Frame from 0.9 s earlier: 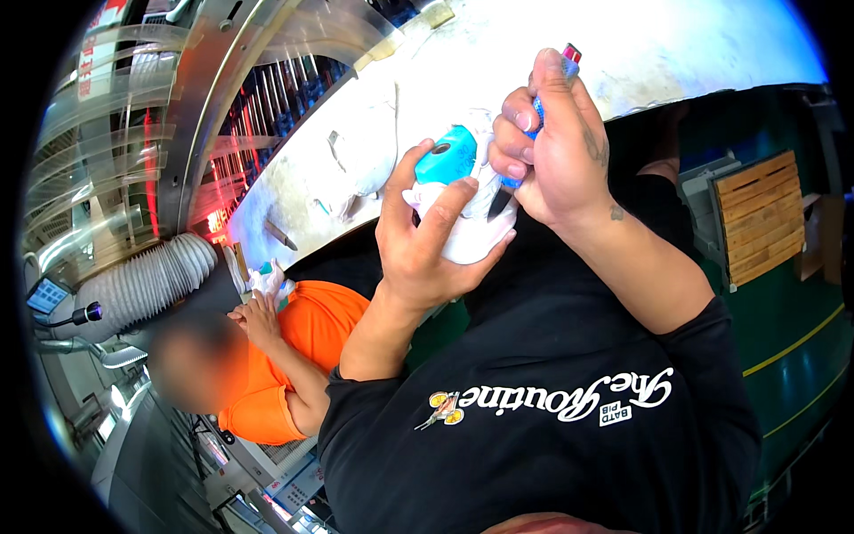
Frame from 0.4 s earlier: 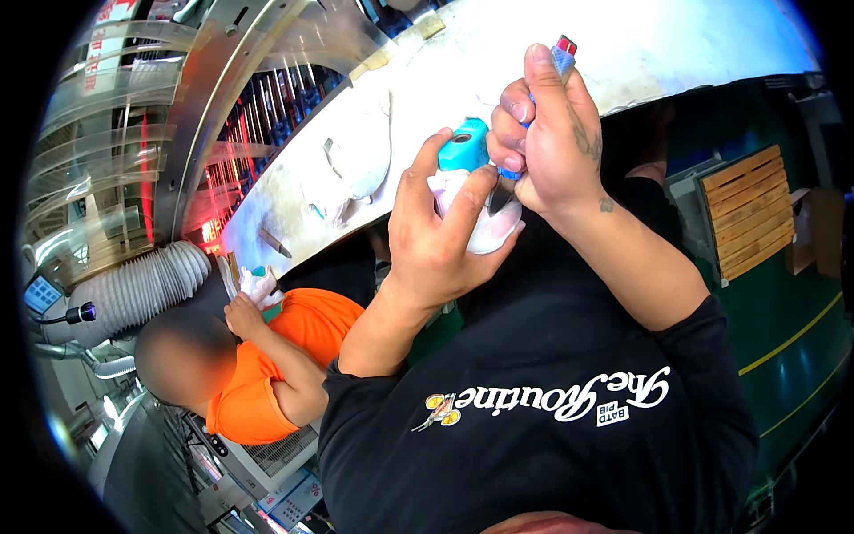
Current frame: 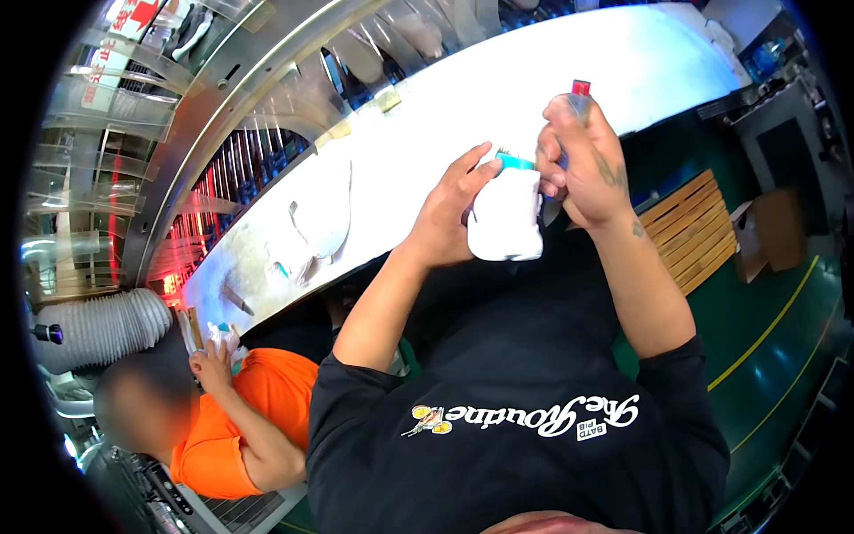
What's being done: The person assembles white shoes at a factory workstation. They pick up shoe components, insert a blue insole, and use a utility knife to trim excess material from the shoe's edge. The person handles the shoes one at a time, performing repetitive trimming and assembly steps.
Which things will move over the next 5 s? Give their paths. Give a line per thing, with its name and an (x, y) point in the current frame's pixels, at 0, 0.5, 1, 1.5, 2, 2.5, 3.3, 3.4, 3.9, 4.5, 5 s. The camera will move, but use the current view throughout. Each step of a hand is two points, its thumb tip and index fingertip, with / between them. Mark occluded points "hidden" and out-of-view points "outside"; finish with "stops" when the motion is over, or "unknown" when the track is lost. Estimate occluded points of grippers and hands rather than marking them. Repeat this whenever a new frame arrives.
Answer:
white shoe on a turquoise last: (506, 208) (471, 153) (470, 158) (481, 163) (473, 159) (483, 163) (459, 188) (439, 190) (408, 202) (414, 209) (468, 184)
utility knife with a red end: (566, 150) (525, 114) (514, 147) (560, 126) (505, 146) (519, 131) (545, 128) (532, 124) (485, 137) stops
left hand: (506, 224)/(498, 159) (473, 195)/(448, 125) (465, 193)/(453, 131) (460, 197)/(458, 146) (465, 193)/(460, 144) (504, 189)/(475, 146) (486, 224)/(448, 174) (471, 231)/(421, 174) (443, 259)/(382, 185) (447, 252)/(402, 191) (486, 218)/(457, 175)
right hand: (564, 101)/(548, 111) (527, 70)/(527, 88) (509, 95)/(510, 126) (523, 115)/(528, 112) (468, 184)/(482, 122) (513, 79)/(511, 116) (519, 125)/(529, 121) (515, 126)/(518, 111) (445, 266)/(391, 141) (419, 256)/(398, 172) (459, 224)/(475, 143)

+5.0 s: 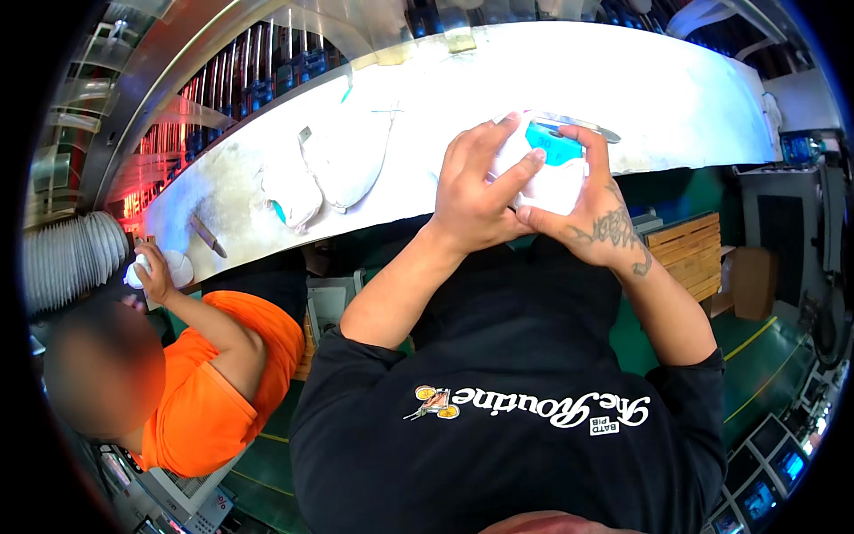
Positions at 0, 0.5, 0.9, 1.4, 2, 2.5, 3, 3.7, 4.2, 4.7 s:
white shoe on a turquoise last: (544, 168) (537, 153) (534, 152) (524, 154) (547, 142) (523, 171) (447, 173) (471, 147) (461, 115) hidden
utility knife with a red end: (575, 125) (575, 125) (575, 125) (575, 125) (575, 125) (575, 125) (575, 125) (601, 112) (619, 119) (619, 119)
left hand: (548, 208)/(539, 155) (515, 196)/(512, 111) (520, 187)/(495, 125) (494, 211)/(496, 125) (515, 178)/(517, 88) (514, 211)/(504, 97) (414, 207)/(421, 125) (467, 145)/(448, 107) (450, 119)/(428, 89) (488, 177)/(474, 141)
right hand: (526, 209)/(563, 127) (543, 185)/(568, 117) (534, 186)/(568, 119) (538, 179)/(568, 117) (551, 161)/(572, 99) (539, 213)/(526, 101) (453, 240)/(478, 107) (590, 112)/(601, 99) (524, 162)/(553, 115) (771, 67)/(774, 44)

